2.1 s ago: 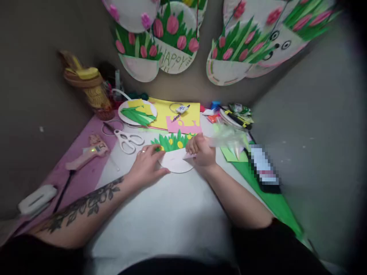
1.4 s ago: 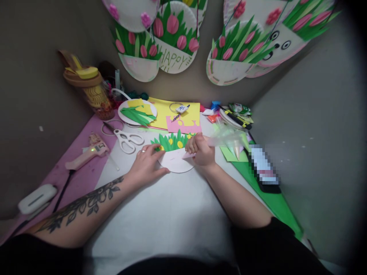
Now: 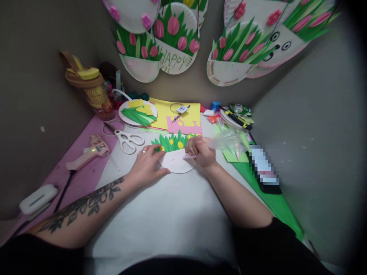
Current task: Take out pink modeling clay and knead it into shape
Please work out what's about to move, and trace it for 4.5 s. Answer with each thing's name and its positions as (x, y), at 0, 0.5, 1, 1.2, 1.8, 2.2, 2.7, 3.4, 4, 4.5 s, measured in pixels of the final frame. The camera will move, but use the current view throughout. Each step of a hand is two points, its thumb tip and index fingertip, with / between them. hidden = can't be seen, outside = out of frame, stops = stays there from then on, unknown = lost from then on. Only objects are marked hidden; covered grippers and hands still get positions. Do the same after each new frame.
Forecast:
pink piping bag: (198, 152) (217, 145) (243, 140) (237, 142) (246, 140) (285, 137) (305, 138) (307, 125) (192, 130) hidden
half paper plate with yellow tulips: (177, 154) (177, 154) (178, 152) (178, 151) (178, 151) (181, 150) (183, 155) (178, 150) (171, 150) (171, 150)
left hand: (169, 170)/(166, 154) (168, 170)/(166, 154) (167, 167)/(165, 154) (164, 165)/(165, 152) (172, 176)/(167, 148) (183, 176)/(180, 140) (184, 179)/(181, 139) (181, 175)/(179, 136) (190, 125)/(196, 125) (161, 95)/(168, 96)
right hand: (198, 135)/(196, 155) (241, 109)/(226, 139) (306, 102)/(267, 138) (294, 106)/(257, 141) (310, 103)/(269, 138) outside/(336, 141) outside (353, 121)/(342, 128) (204, 136)/(201, 123) unknown

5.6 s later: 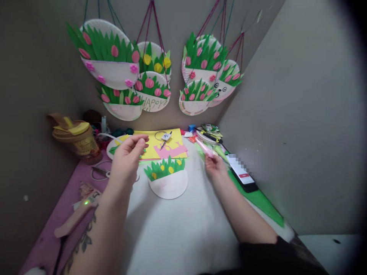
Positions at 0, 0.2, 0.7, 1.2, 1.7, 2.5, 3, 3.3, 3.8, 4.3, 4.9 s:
yellow paper sheet: (157, 143) (157, 143) (157, 143) (157, 143) (157, 143) (157, 143) (157, 143) (157, 143) (159, 140) (164, 139) (163, 141)
pink paper scrap: (171, 151) (171, 151) (171, 151) (171, 151) (171, 151) (171, 151) (171, 151) (171, 151) (175, 150) (179, 148) (180, 145)
dark patterned pen: (165, 141) (165, 141) (165, 141) (165, 141) (165, 141) (165, 141) (165, 141) (165, 141) (168, 140) (172, 139) (187, 141)
paper plate with yellow utility knife: (209, 136) (209, 136) (209, 136) (205, 135) (210, 130) (211, 129) (213, 128) (212, 129) (212, 133) (217, 134) (217, 134)
left hand: (145, 139)/(147, 137) (144, 139)/(146, 137) (145, 139)/(146, 138) (150, 141)/(149, 140) (151, 142)/(151, 142) (203, 143)/(205, 140) (209, 137)/(207, 133) (202, 141)/(201, 137) (186, 142)/(186, 141) (164, 143)/(167, 142) (169, 134)/(170, 136)

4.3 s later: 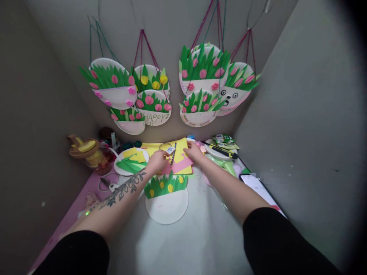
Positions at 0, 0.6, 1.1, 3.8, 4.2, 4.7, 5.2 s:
yellow paper sheet: (169, 152) (165, 155) (164, 154) (162, 157) stops
dark patterned pen: (174, 154) (180, 163) (174, 168) stops
wire ring with white tag: (170, 150) hidden hidden hidden (167, 158) stops
orange clay packet: (191, 153) (191, 153) (191, 153) (210, 137) (182, 149) hidden hidden
black clay packet: hidden hidden hidden (191, 137) (175, 142) hidden hidden
left hand: (166, 157)/(170, 156) (171, 149)/(173, 151) (168, 153)/(169, 154) (194, 138)/(193, 134) (174, 138)/(176, 133) (190, 147)/(194, 145) unknown
right hand: (183, 148)/(184, 145) (187, 144)/(182, 142) (184, 160)/(173, 148) (207, 139)/(204, 134) (189, 144)/(186, 135) (214, 146)/(214, 142) (209, 153)/(205, 147)

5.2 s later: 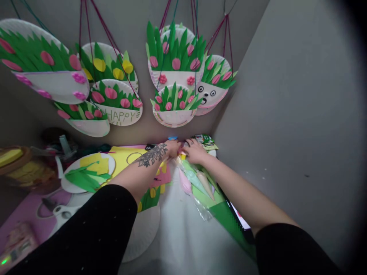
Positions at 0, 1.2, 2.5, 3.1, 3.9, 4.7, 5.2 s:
light pink clay packet: hidden hidden (93, 224) (83, 225) (135, 270) outside outside
paper plate with yellow utility knife: (198, 150) (200, 158) stops
blue clay packet: (173, 139) (173, 139) (173, 147) (173, 149) (176, 150) stops
right hand: (188, 157)/(183, 150) (171, 154)/(169, 150) (174, 148)/(177, 143) (176, 146)/(175, 145) (149, 257)/(160, 254) outside (168, 261)/(178, 266)

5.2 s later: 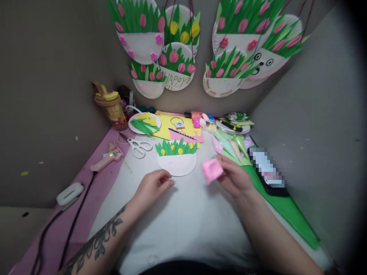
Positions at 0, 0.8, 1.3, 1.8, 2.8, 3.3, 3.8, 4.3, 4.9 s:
half paper plate with yellow tulips: (177, 157) (179, 146) stops
light pink clay packet: (212, 170) (207, 154) (190, 171) (184, 167) (187, 176) (194, 168) (190, 172) (189, 177) (185, 176)
left hand: (173, 182)/(172, 180) (165, 160)/(159, 155) (189, 177)/(191, 158) (183, 173)/(184, 155) (184, 175)/(193, 163) (192, 174)/(191, 178) (183, 175)/(183, 179) (194, 186)/(193, 164) (188, 180)/(186, 179)
right hand: (214, 165)/(219, 170) (211, 148)/(212, 155) (205, 166)/(203, 172) (216, 162)/(214, 170) (193, 177)/(193, 178) (192, 177)/(192, 182) (196, 174)/(196, 180) (194, 174)/(196, 180) (191, 180)/(191, 183)

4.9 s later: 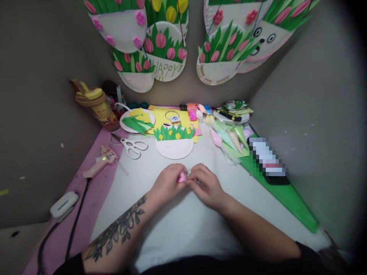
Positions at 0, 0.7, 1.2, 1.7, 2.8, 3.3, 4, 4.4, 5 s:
light pink clay packet: (183, 176) (181, 172) (183, 177) (182, 173) (183, 177) (182, 175) (181, 176) (183, 169) (181, 168)
left hand: (187, 180)/(185, 178) (178, 172)/(178, 172) (182, 177)/(181, 177) (178, 172)/(178, 172) (188, 181)/(188, 176) (185, 177)/(185, 175) (188, 182)/(190, 176) (183, 168)/(185, 171) (185, 173)/(181, 170)
right hand: (190, 181)/(189, 183) (189, 173)/(191, 176) (188, 173)/(188, 178) (188, 170)/(191, 176) (198, 183)/(189, 186) (190, 177)/(185, 173) (189, 177)/(185, 171) (192, 179)/(188, 168) (200, 172)/(194, 172)

